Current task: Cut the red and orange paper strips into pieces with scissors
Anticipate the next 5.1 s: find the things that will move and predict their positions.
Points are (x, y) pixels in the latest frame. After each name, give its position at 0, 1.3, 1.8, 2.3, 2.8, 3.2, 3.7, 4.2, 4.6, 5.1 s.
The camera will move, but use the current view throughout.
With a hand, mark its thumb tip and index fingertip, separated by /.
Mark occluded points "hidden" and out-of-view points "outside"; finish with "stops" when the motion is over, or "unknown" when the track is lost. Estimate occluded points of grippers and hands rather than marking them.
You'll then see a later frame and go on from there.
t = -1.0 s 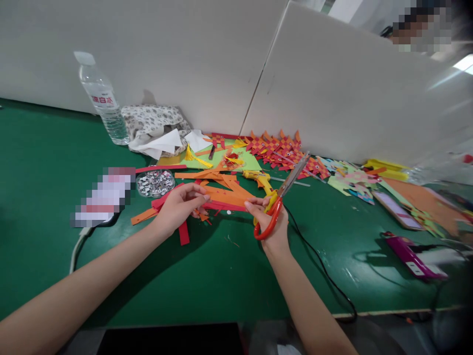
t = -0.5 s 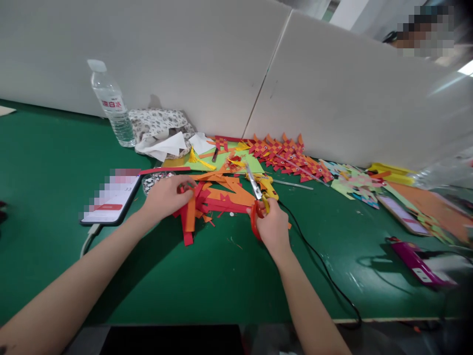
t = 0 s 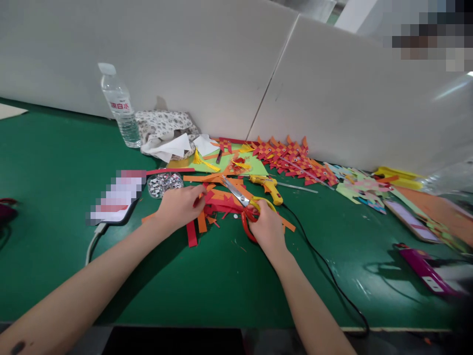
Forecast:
scissors with red and yellow handles: (246, 203) (283, 203) (263, 210) (256, 218) (253, 218) (255, 214) stops
red paper strip: hidden (244, 233) (235, 224) (225, 217) (225, 216) (228, 212) (227, 211) (227, 212) (226, 208) (220, 209)
left hand: (201, 197)/(203, 195) (221, 196)/(224, 195) (234, 223)/(234, 228) (224, 200)/(222, 205) (227, 202)/(220, 207) (231, 212)/(219, 208) (231, 218)/(218, 212) (232, 217)/(218, 212) (231, 216)/(218, 210) (223, 201)/(204, 199)
right hand: (249, 211)/(251, 208) (260, 203)/(270, 209) (238, 217)/(253, 217) (234, 228)/(248, 225) (229, 228)/(245, 226) (231, 223)/(247, 223) (230, 225)/(246, 222) (232, 223)/(247, 222) (231, 225)/(247, 221) (228, 228)/(245, 223)

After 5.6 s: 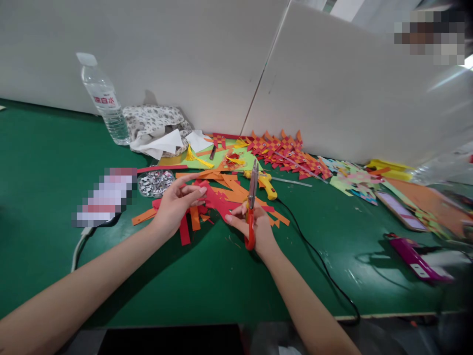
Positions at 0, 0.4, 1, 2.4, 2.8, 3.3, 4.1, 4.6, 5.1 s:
scissors with red and yellow handles: (251, 205) (269, 200) (276, 199) (274, 200) (267, 200) (261, 201) (257, 203) (255, 203) (250, 208)
red paper strip: (217, 202) (225, 203) (229, 204) (225, 203) (222, 203) (218, 202) (217, 200) (215, 199) (215, 206)
left hand: (207, 189)/(201, 179) (212, 195)/(209, 195) (214, 200)/(210, 197) (214, 201)/(209, 191) (210, 196)/(205, 186) (224, 208)/(213, 205) (221, 207)/(211, 201) (227, 215)/(216, 213) (205, 184)/(205, 190)
right hand: (226, 217)/(242, 214) (242, 205)/(257, 206) (247, 202)/(263, 205) (244, 206)/(260, 206) (239, 208)/(256, 206) (234, 210)/(248, 209) (229, 216)/(245, 212) (228, 216)/(243, 213) (224, 222)/(241, 216)

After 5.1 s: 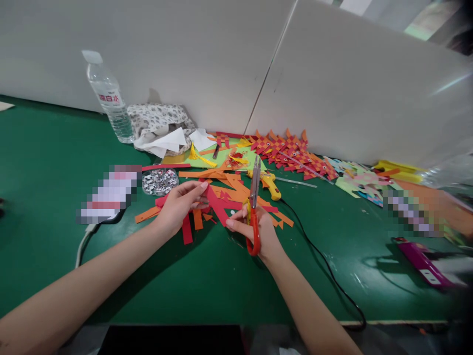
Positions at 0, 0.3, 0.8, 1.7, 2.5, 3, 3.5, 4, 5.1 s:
scissors with red and yellow handles: (253, 208) (256, 207) (261, 205) (239, 212) (237, 213) stops
red paper strip: (217, 205) (218, 203) (223, 193) (196, 169) (201, 174) (199, 173) (199, 172) (204, 172) (202, 179)
left hand: (208, 183)/(207, 189) (212, 186)/(209, 191) (229, 214)/(222, 215) (213, 189)/(207, 194) (216, 194)/(209, 196) (217, 193)/(209, 197) (216, 194)/(210, 197) (215, 193)/(211, 192) (212, 189)/(208, 191)
right hand: (227, 222)/(244, 216) (229, 221)/(246, 215) (233, 216)/(248, 212) (228, 220)/(239, 209) (226, 224)/(237, 212) (225, 224)/(239, 219) (224, 225)/(243, 225) stops

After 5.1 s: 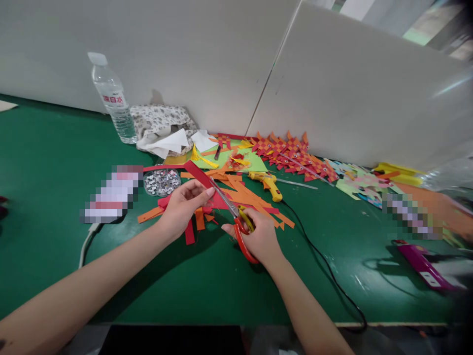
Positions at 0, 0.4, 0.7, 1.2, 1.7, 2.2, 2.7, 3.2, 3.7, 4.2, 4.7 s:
scissors with red and yellow handles: (236, 215) (236, 215) (237, 215) (237, 215) (236, 215) (237, 215) (236, 215) (237, 215) (237, 216) (247, 212) (248, 211)
red paper strip: (205, 180) (206, 183) (207, 184) (209, 185) (210, 190) (213, 194) (215, 197) (217, 201) (219, 205) (221, 205) (223, 211)
left hand: (215, 190)/(211, 192) (216, 192)/(213, 193) (218, 195)/(213, 196) (214, 190)/(210, 188) (212, 189)/(209, 190) (214, 191)/(211, 192) (217, 195)/(214, 196) (220, 199)/(216, 199) (224, 206)/(220, 203) (225, 205)/(214, 205) (226, 206)/(216, 209)
right hand: (224, 227)/(245, 228) (225, 225)/(246, 228) (224, 226)/(245, 228) (225, 226)/(245, 228) (224, 227)/(244, 229) (224, 227)/(244, 228) (225, 227)/(245, 228) (226, 228)/(246, 229) (231, 228)/(244, 228) (233, 220)/(246, 223) (228, 230)/(241, 219)

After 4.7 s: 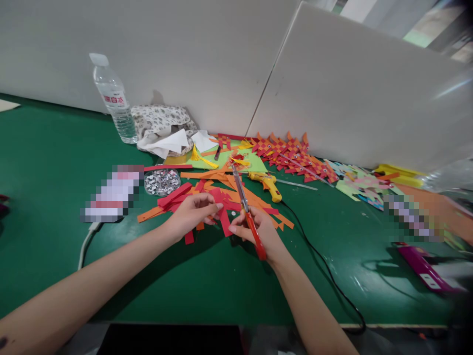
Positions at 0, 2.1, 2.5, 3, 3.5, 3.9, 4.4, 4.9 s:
scissors with red and yellow handles: (248, 211) (260, 205) (269, 200) (283, 201) (275, 204) (273, 203) (277, 202) (270, 205)
red paper strip: (222, 211) (194, 233) stops
red paper strip: hidden (229, 201) (231, 182) (246, 220) (243, 219) (242, 218) (239, 213) (238, 212)
left hand: (226, 207)/(216, 209) (213, 198)/(212, 199) (214, 186)/(211, 180) (229, 233)/(223, 228) (231, 231)/(224, 226) (234, 231)/(226, 228) (231, 226)/(217, 219) (233, 225)/(216, 219)
right hand: (228, 230)/(241, 220) (246, 205)/(252, 209) (246, 208)/(259, 203) (259, 203)/(272, 204) (247, 209)/(261, 207) (246, 206)/(260, 207) (252, 203)/(261, 206) (237, 217)/(253, 209)

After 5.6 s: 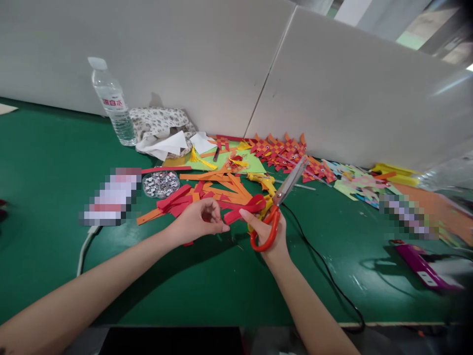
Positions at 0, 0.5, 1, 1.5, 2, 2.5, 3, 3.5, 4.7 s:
scissors with red and yellow handles: (276, 205) (276, 206) (292, 204) stops
left hand: (230, 229)/(215, 218) (233, 220)/(225, 219) (229, 215)/(222, 216) (223, 207)/(217, 209) stops
right hand: (241, 213)/(254, 206) (240, 213)/(254, 205) (253, 207)/(270, 206) (260, 202)/(272, 205) stops

